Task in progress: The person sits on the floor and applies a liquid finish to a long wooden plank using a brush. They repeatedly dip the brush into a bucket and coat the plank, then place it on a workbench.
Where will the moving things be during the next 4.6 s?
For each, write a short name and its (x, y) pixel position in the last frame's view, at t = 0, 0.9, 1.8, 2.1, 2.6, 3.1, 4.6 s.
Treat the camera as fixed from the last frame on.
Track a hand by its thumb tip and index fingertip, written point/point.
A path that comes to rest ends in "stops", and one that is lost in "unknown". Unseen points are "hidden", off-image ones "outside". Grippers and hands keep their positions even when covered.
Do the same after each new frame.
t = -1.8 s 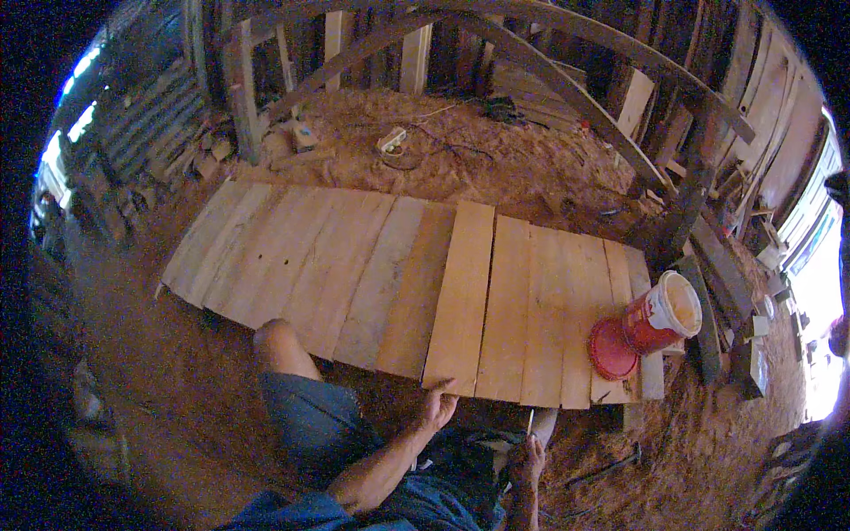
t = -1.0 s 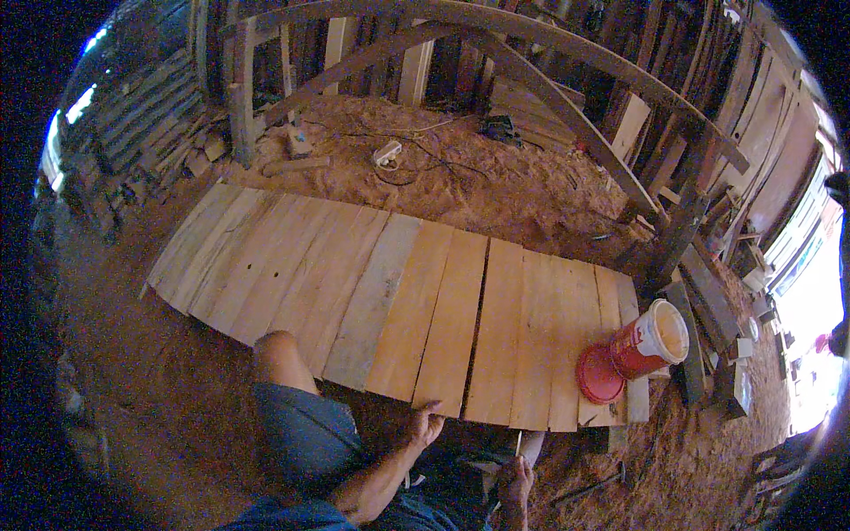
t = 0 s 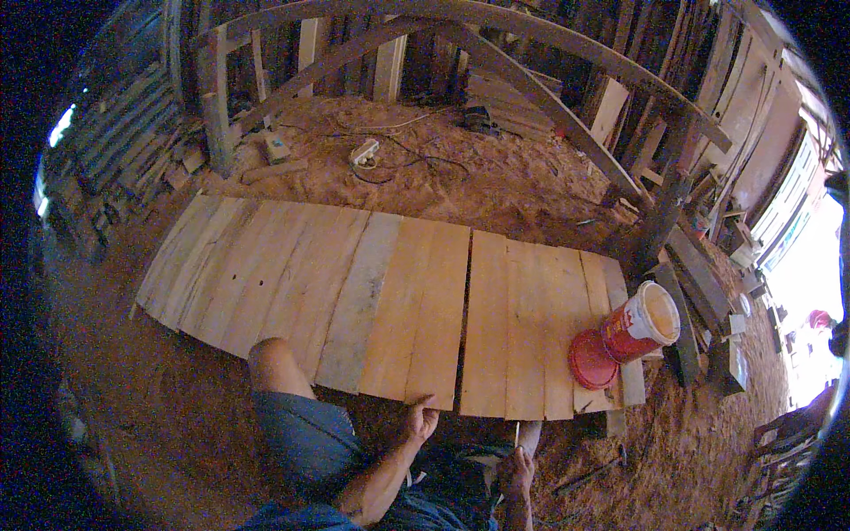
long light wooden plank: (442, 313) (437, 302) (437, 302) (437, 302) (437, 302) (437, 302) (527, 379)
thin stick-like brush: (517, 437) (592, 464) hidden hidden (604, 373) (643, 326) (655, 324)
left hand: (427, 399)/(425, 394) (449, 433)/(451, 416) (427, 441)/(435, 441) (414, 438)/(408, 437) (412, 429)/(391, 419) (420, 424)/(421, 418) (449, 465)/(436, 449)
right hand: (521, 447)/(516, 458) (592, 463)/(589, 463) (633, 342)/(630, 344) (632, 367)/(634, 369) (604, 368)/(604, 373) (650, 330)/(648, 332) (650, 338)/(648, 335)

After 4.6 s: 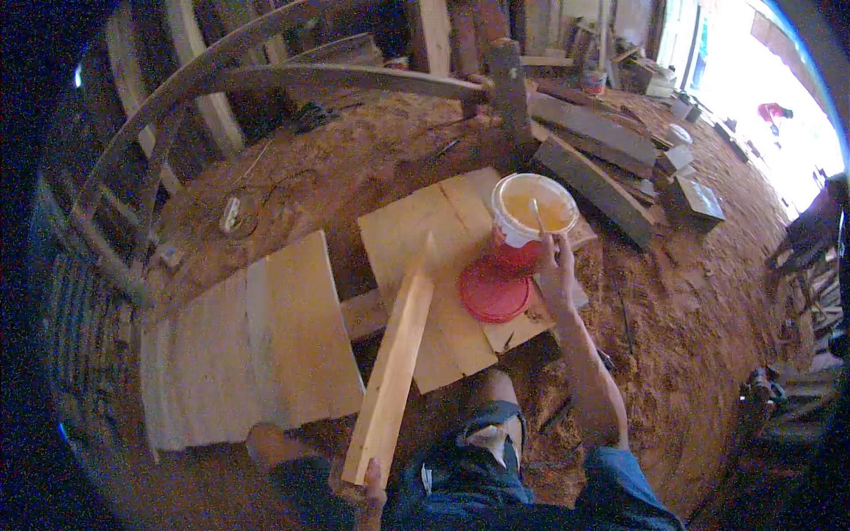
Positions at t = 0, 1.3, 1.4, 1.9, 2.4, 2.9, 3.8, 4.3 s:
long light wooden plank: (397, 358) (405, 370) (404, 371) (396, 370) (391, 375) stops
thin stick-like brush: (539, 220) (443, 278) (442, 276) (428, 320) (441, 272) (416, 363) (393, 425) (388, 459)
left hand: (368, 464)/(355, 453) (394, 461)/(378, 452) (393, 460)/(375, 450) (386, 459)/(367, 446) (382, 456)/(367, 445) (380, 455)/(366, 442) (387, 453)/(363, 435) (389, 457)/(365, 436)
right hand: (540, 240)/(540, 236) (457, 285)/(460, 279) (458, 284)/(460, 280) (445, 338)/(439, 328) (461, 282)/(457, 274) (439, 372)/(438, 364) (423, 442)/(412, 433) (415, 458)/(406, 453)

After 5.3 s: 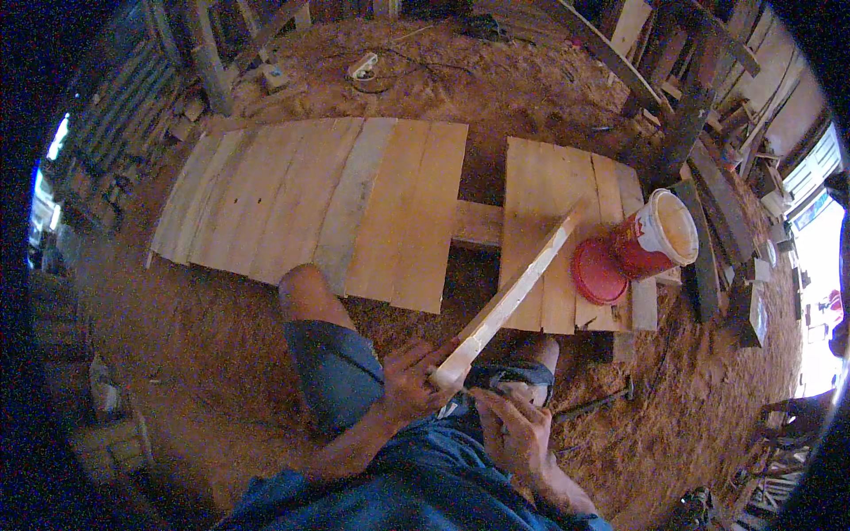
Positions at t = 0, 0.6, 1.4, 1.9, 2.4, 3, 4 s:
long light wooden plank: (515, 292) (497, 296) (473, 300) (474, 299) (468, 297) (468, 295) (456, 296)
thin stick-like brush: (458, 386) (510, 295) (564, 234) (574, 242) (503, 283) (563, 235) (570, 225)
left hand: (461, 374)/(454, 343) (430, 376)/(419, 357) (367, 397)/(357, 376) (368, 394)/(359, 376) (359, 397)/(353, 379) (352, 395)/(336, 380) (333, 393)/(312, 372)
right hand: (491, 394)/(486, 385) (528, 319)/(527, 311) (566, 255)/(569, 242) (578, 260)/(576, 253) (529, 304)/(525, 297) (565, 254)/(565, 249) (577, 240)/(576, 239)

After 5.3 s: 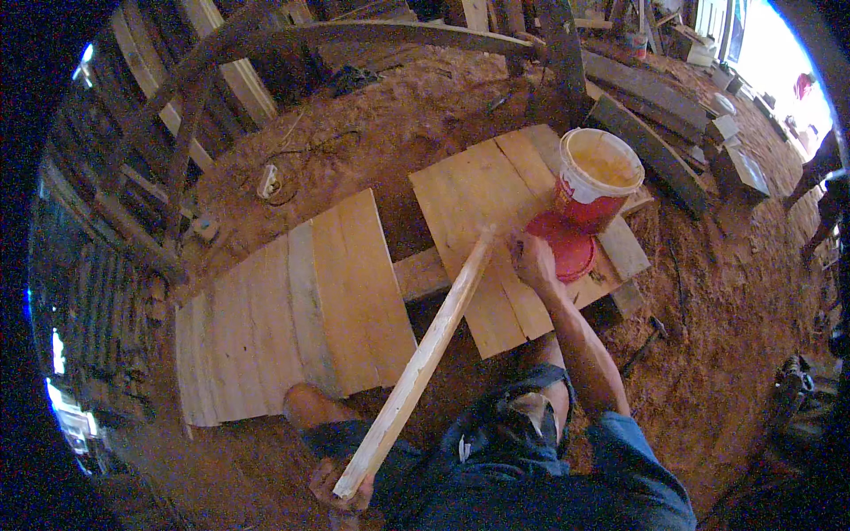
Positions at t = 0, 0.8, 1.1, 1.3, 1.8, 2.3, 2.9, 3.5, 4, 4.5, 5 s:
long light wooden plank: (429, 352) (429, 355) (426, 362) (427, 363) (434, 358) (431, 352) (432, 354) (425, 363) (416, 376) (391, 369) (397, 356)
thin stick-like brush: (499, 235) (475, 276) (480, 295) (474, 308) (466, 330) (502, 223) (495, 250) (508, 232) (426, 392) (441, 406) (610, 154)
left hand: (369, 481)/(350, 472) (385, 462)/(354, 459) (383, 466)/(359, 461) (387, 466)/(372, 458) (383, 466)/(366, 466) (384, 470)/(355, 459) (379, 467)/(355, 466) (377, 465)/(351, 458) (382, 464)/(366, 455) (337, 442)/(330, 431) (334, 481)/(301, 459)
right hand: (508, 243)/(516, 249) (485, 291)/(485, 281) (497, 311)/(495, 306) (487, 320)/(479, 324) (489, 341)/(486, 333) (512, 232)/(516, 233) (508, 256)/(509, 255) (518, 245)/(519, 240) (450, 410)/(443, 404) (458, 414)/(465, 418) (620, 161)/(619, 159)

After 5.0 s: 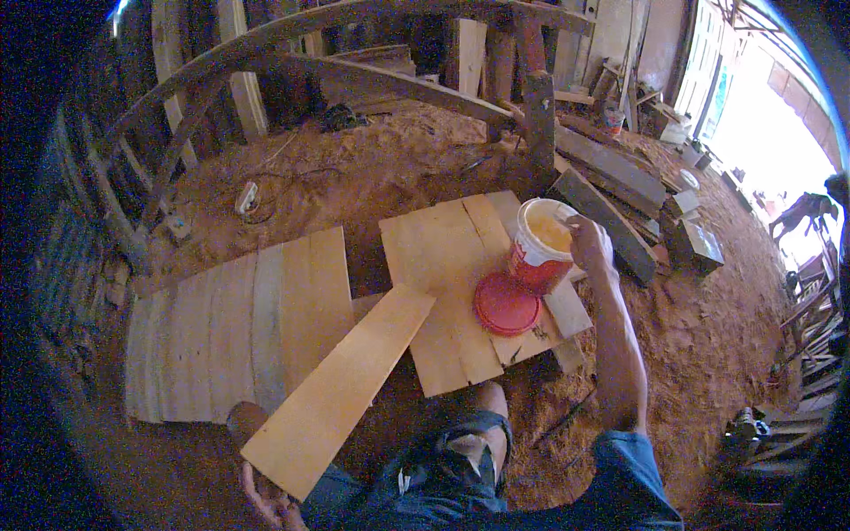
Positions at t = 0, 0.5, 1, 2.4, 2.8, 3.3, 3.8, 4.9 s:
long light wooden plank: (348, 381) (395, 328) (403, 318) (390, 377) (368, 381) (360, 383) (354, 384) (349, 388)
thin stick-like brush: (564, 223) (553, 239) (544, 252) (568, 220) (453, 306) (405, 358) (397, 354) (366, 414)
left hand: (277, 491)/(246, 465) (331, 452)/(300, 423) (349, 471)/(326, 444) (328, 487)/(285, 445) (307, 481)/(291, 461) (295, 480)/(282, 468) (312, 484)/(284, 470) (315, 484)/(282, 467)
right hand: (573, 230)/(573, 228) (548, 241)/(551, 237) (544, 247)/(547, 243) (574, 234)/(568, 231) (461, 324)/(454, 327) (435, 389)/(427, 367) (414, 365)/(409, 360) (392, 426)/(385, 419)

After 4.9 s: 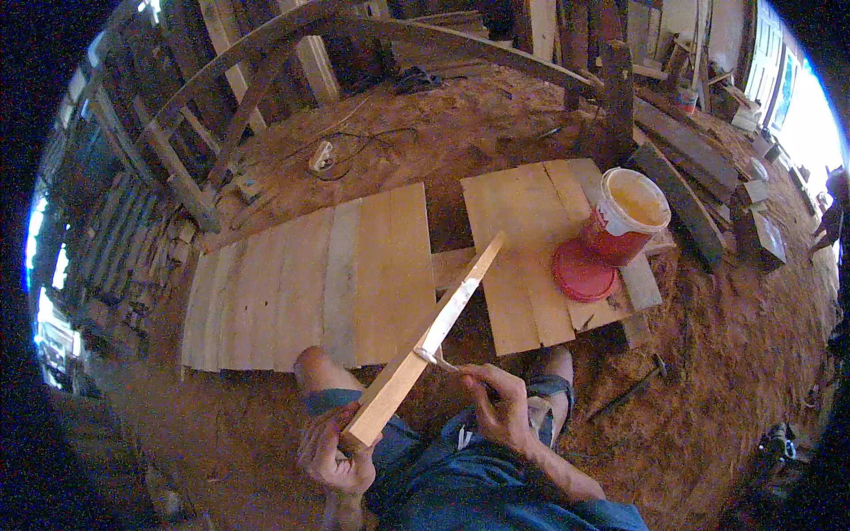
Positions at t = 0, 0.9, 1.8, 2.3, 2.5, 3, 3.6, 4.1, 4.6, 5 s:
long light wooden plank: (430, 335) (429, 344) (427, 334) (423, 328) (421, 325) (428, 322) (421, 326) (418, 325) (404, 323) (416, 317)
thin stick-like brush: (442, 364) (420, 417) (498, 242) (512, 247) (502, 250) (471, 293) (498, 269) (507, 258) (489, 266) (617, 206)
left hand: (380, 432)/(347, 413) (373, 436)/(359, 415) (362, 433)/(334, 412) (340, 427)/(309, 414) (338, 428)/(306, 414) (346, 422)/(320, 417) (340, 430)/(310, 425) (329, 427)/(301, 409) (297, 415)/(278, 419) (303, 414)/(283, 392)
right hand: (467, 378)/(460, 370) (453, 436)/(439, 420) (503, 254)/(503, 245) (520, 260)/(517, 254) (509, 260)/(509, 255) (487, 311)/(483, 303) (504, 284)/(501, 279) (516, 273)/(511, 265) (506, 289)/(501, 275) (618, 209)/(618, 213)

